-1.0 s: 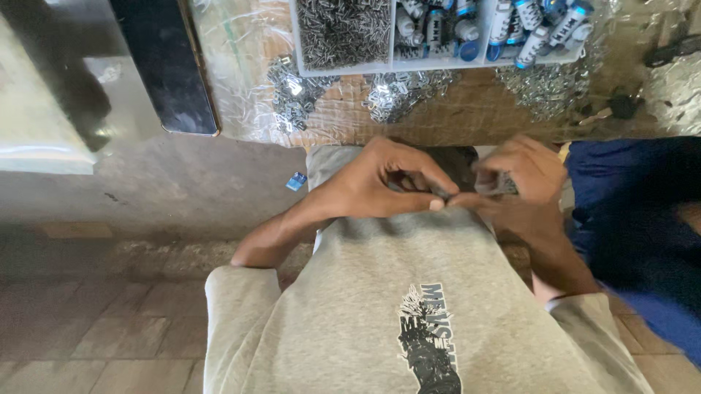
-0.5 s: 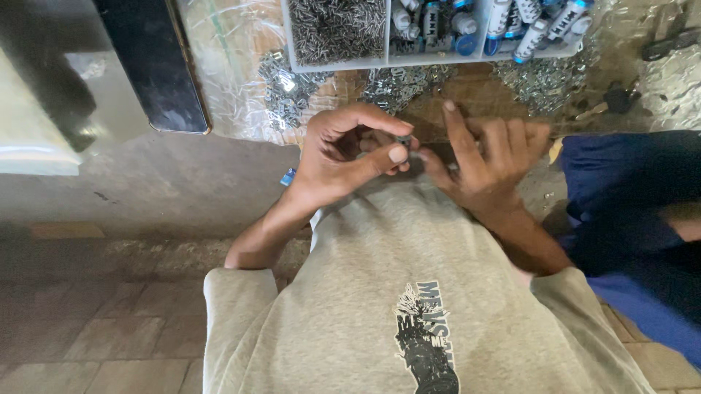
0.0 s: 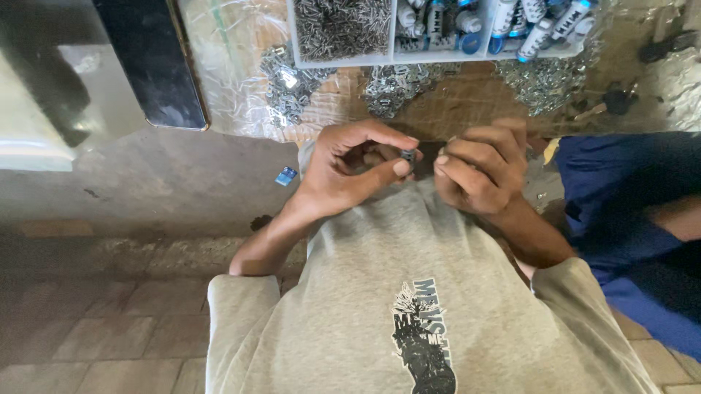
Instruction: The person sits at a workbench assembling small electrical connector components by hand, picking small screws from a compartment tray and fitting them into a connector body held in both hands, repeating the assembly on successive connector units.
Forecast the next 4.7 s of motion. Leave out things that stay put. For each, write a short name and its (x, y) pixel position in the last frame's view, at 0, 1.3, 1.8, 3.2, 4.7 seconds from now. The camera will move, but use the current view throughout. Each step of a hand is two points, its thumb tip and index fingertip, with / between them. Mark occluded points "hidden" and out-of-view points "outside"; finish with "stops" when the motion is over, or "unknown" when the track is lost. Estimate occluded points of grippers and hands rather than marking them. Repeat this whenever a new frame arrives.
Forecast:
small grey cylindrical connector body with blue end: (407, 160) (392, 151) (395, 156) (332, 151) (331, 149)
left hand: (402, 168)/(410, 145) (387, 158)/(393, 140) (391, 160)/(396, 139) (332, 155)/(331, 130) (325, 155)/(321, 130)
right hand: (439, 158)/(445, 158) (416, 146)/(418, 145) (396, 154)/(420, 166) (332, 144)/(339, 140) (362, 141)/(367, 144)

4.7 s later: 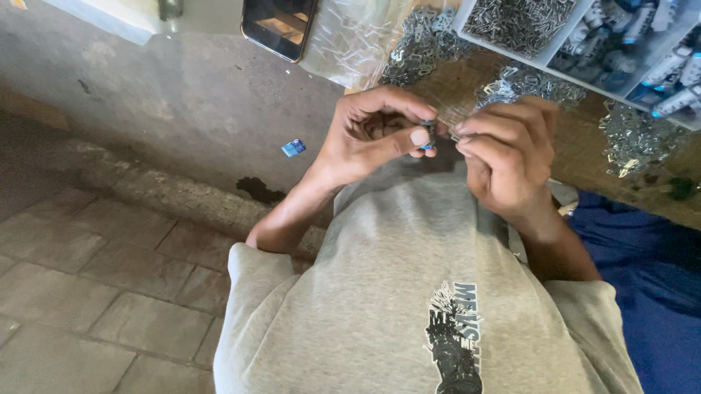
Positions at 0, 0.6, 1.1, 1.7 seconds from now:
small grey cylindrical connector body with blue end: (428, 135) (459, 209) (478, 160) (496, 161)
left hand: (419, 138)/(428, 113) (451, 210)/(463, 194) (474, 173)/(471, 150) (489, 178)/(507, 154)
right hand: (457, 139)/(465, 143) (461, 221)/(496, 199) (668, 197)/(679, 196) (528, 158)/(526, 142)

